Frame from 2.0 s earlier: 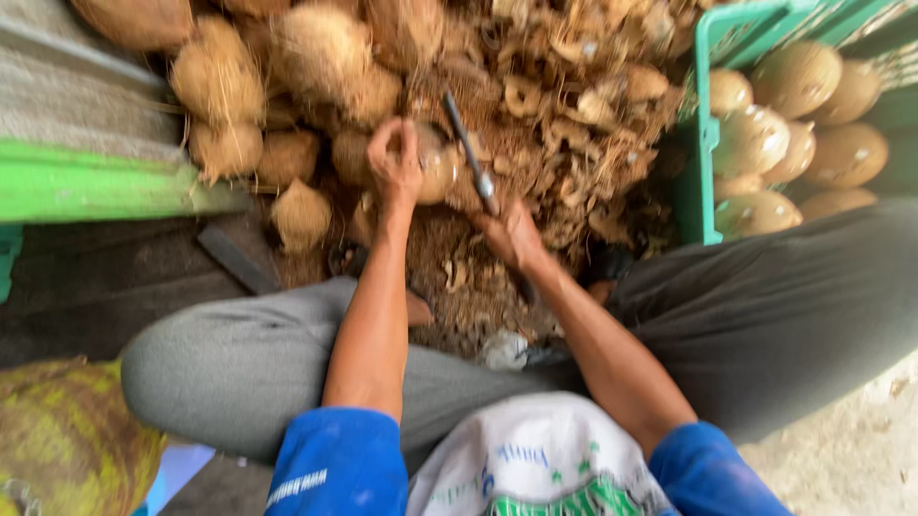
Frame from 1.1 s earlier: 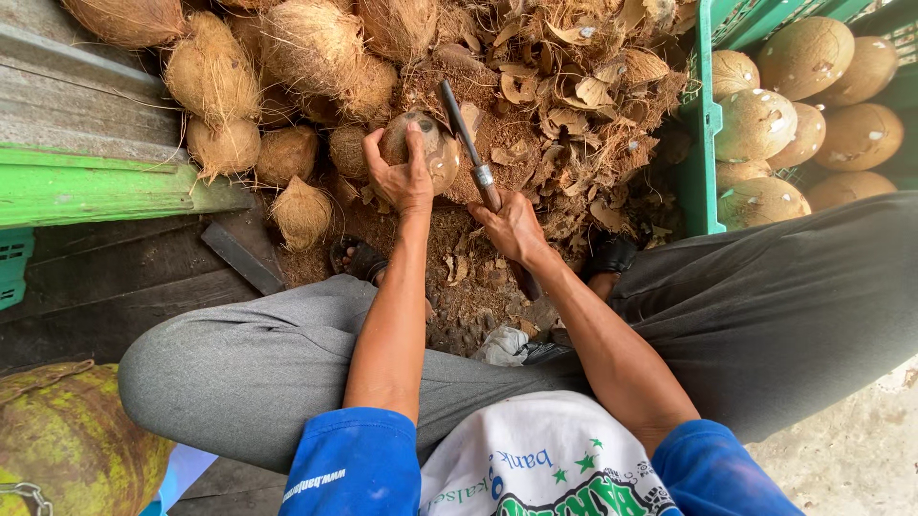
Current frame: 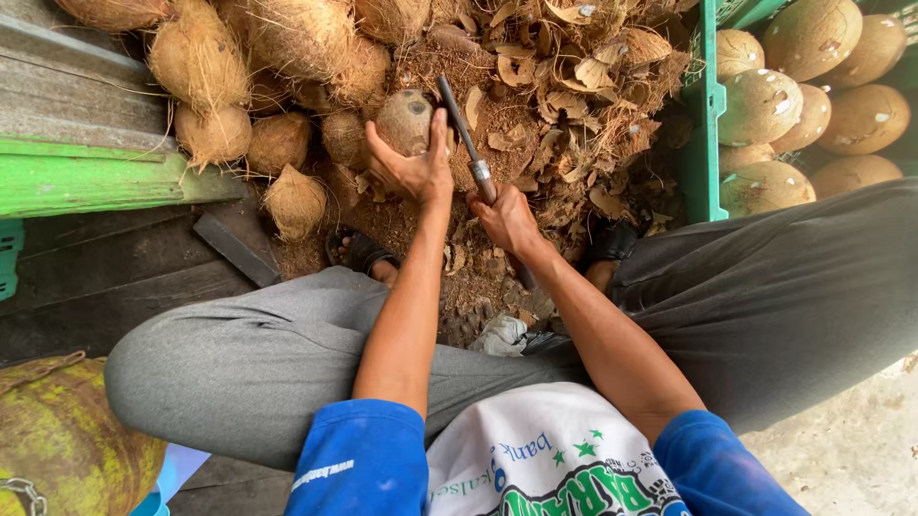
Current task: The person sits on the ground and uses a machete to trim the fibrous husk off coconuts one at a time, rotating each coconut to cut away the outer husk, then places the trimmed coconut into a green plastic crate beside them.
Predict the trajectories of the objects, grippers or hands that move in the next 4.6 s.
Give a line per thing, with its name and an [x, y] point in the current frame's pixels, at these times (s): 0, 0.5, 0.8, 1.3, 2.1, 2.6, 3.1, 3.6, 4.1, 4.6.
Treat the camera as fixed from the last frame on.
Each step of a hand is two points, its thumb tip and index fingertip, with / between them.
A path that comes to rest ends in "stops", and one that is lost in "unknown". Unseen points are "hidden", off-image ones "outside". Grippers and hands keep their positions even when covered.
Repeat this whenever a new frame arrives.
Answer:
machete with wooden handle: [478, 166] [554, 114] [525, 115] [498, 135] [488, 152] [493, 134] [492, 138] [472, 156] [498, 143] [497, 141]
left hand: [442, 115]/[367, 119] [415, 132]/[397, 104] [384, 89]/[393, 119] [380, 91]/[396, 109] [386, 96]/[390, 104] [396, 97]/[382, 98] [388, 96]/[390, 103] [395, 100]/[395, 104] [402, 104]/[381, 107] [415, 115]/[384, 111]
right hand: [475, 199]/[483, 214] [557, 146]/[550, 147] [516, 153]/[519, 157] [483, 165]/[498, 187] [476, 168]/[490, 194] [480, 170]/[504, 189] [470, 164]/[492, 188] [480, 193]/[482, 204] [485, 171]/[505, 188] [482, 174]/[491, 194]

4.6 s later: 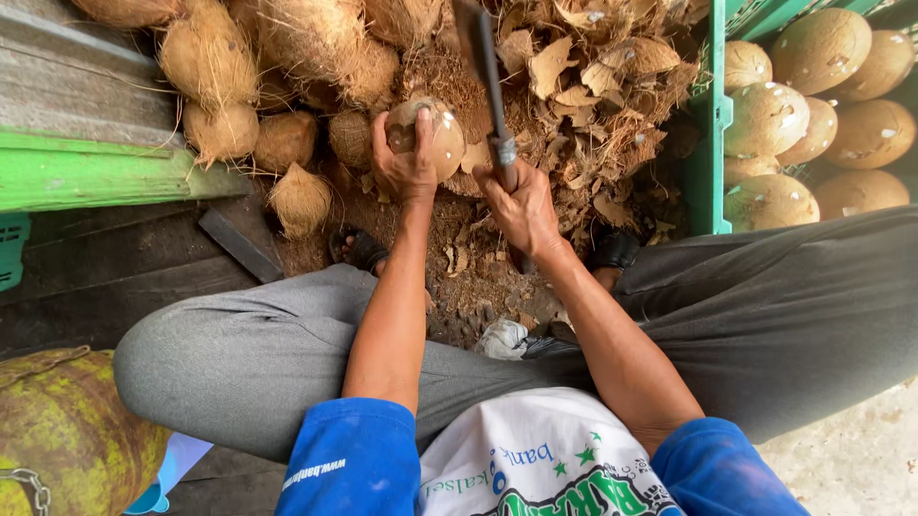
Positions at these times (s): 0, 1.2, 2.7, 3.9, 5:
machete with wooden handle: [502, 146] [489, 155] [508, 143] [487, 159] [502, 144]
left hand: [421, 118]/[391, 113] [402, 88]/[403, 110] [430, 117]/[404, 101] [416, 98]/[415, 102] [419, 105]/[414, 105]

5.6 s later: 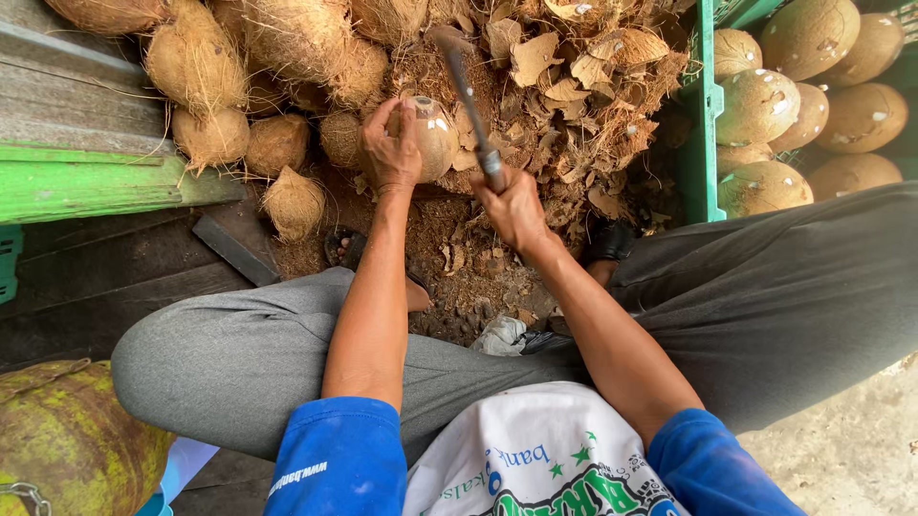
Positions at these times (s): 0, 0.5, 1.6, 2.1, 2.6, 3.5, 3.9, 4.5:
machete with wooden handle: [488, 158] [505, 135] [493, 141] [467, 164] [485, 157] [478, 160] [490, 148] [484, 159]
left hand: [405, 104]/[404, 110] [413, 101]/[406, 100] [446, 117]/[380, 91] [387, 104]/[387, 111] [394, 108]/[388, 107] [400, 116]/[389, 112] [429, 126]/[404, 112] [403, 96]/[412, 119]
right hand: [482, 174]/[492, 194] [485, 166]/[507, 189] [480, 174]/[500, 190] [468, 194]/[476, 209] [483, 187]/[492, 203] [474, 193]/[493, 209] [475, 180]/[494, 190] [481, 186]/[494, 194]

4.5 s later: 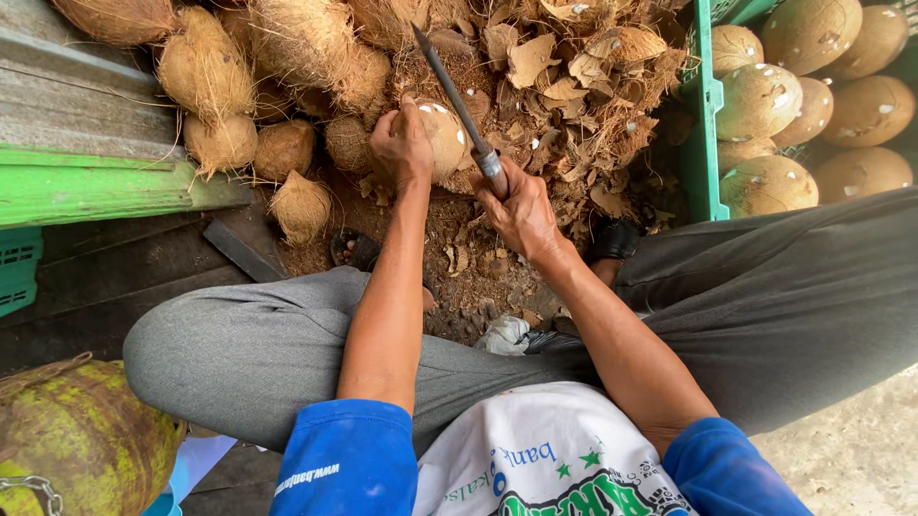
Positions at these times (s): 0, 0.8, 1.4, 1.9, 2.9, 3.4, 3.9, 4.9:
left hand: [406, 100]/[416, 122] [396, 108]/[408, 120] [394, 101]/[403, 109] [392, 96]/[389, 107] [402, 103]/[410, 127] [414, 105]/[418, 109] [423, 105]/[414, 105] [405, 103]/[394, 102]
right hand: [484, 186]/[497, 193] [488, 182]/[495, 199] [478, 198]/[496, 213] [468, 199]/[490, 216] [486, 181]/[497, 193] [490, 182]/[502, 195] [490, 186]/[500, 209] [471, 196]/[483, 210]

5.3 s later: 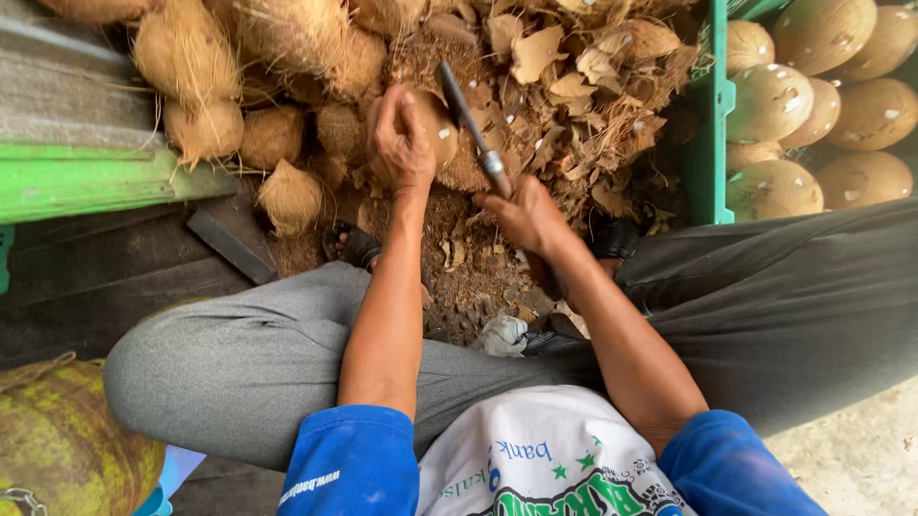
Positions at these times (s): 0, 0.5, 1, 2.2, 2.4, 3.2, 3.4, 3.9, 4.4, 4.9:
machete with wooden handle: [489, 161] [486, 163] [497, 144] [493, 163] [487, 150] [489, 149] [479, 162] [475, 158] [486, 164] [480, 166]
right hand: [480, 199]/[502, 212] [477, 193]/[501, 208] [478, 175]/[491, 192] [489, 190]/[494, 205] [487, 181]/[491, 195] [480, 174]/[490, 193] [490, 189]/[484, 199] [466, 182]/[486, 199] [472, 186]/[496, 205] [468, 199]/[486, 215]

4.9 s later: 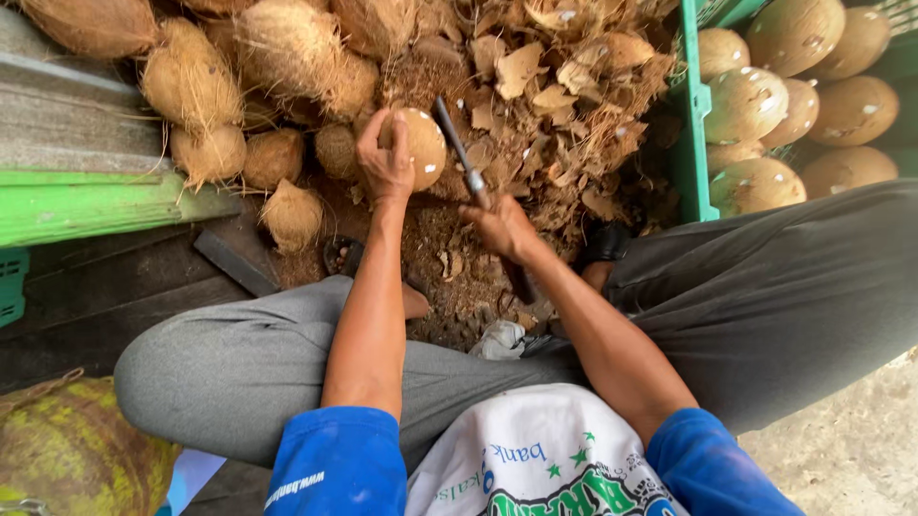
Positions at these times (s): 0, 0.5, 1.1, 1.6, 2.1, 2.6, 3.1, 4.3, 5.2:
left hand: [397, 117]/[400, 118] [398, 111]/[377, 106] [389, 112]/[386, 114] [397, 119]/[397, 115] [382, 106]/[386, 115] [386, 109]/[394, 119] [384, 110]/[387, 117] [380, 107]/[385, 125] [393, 117]/[390, 126]
right hand: [463, 212]/[481, 226] [454, 209]/[459, 216] [455, 197]/[465, 212] [471, 202]/[483, 214] [466, 192]/[480, 204] [471, 199]/[474, 208] [453, 198]/[473, 215] [461, 195]/[481, 212] [459, 205]/[471, 214]

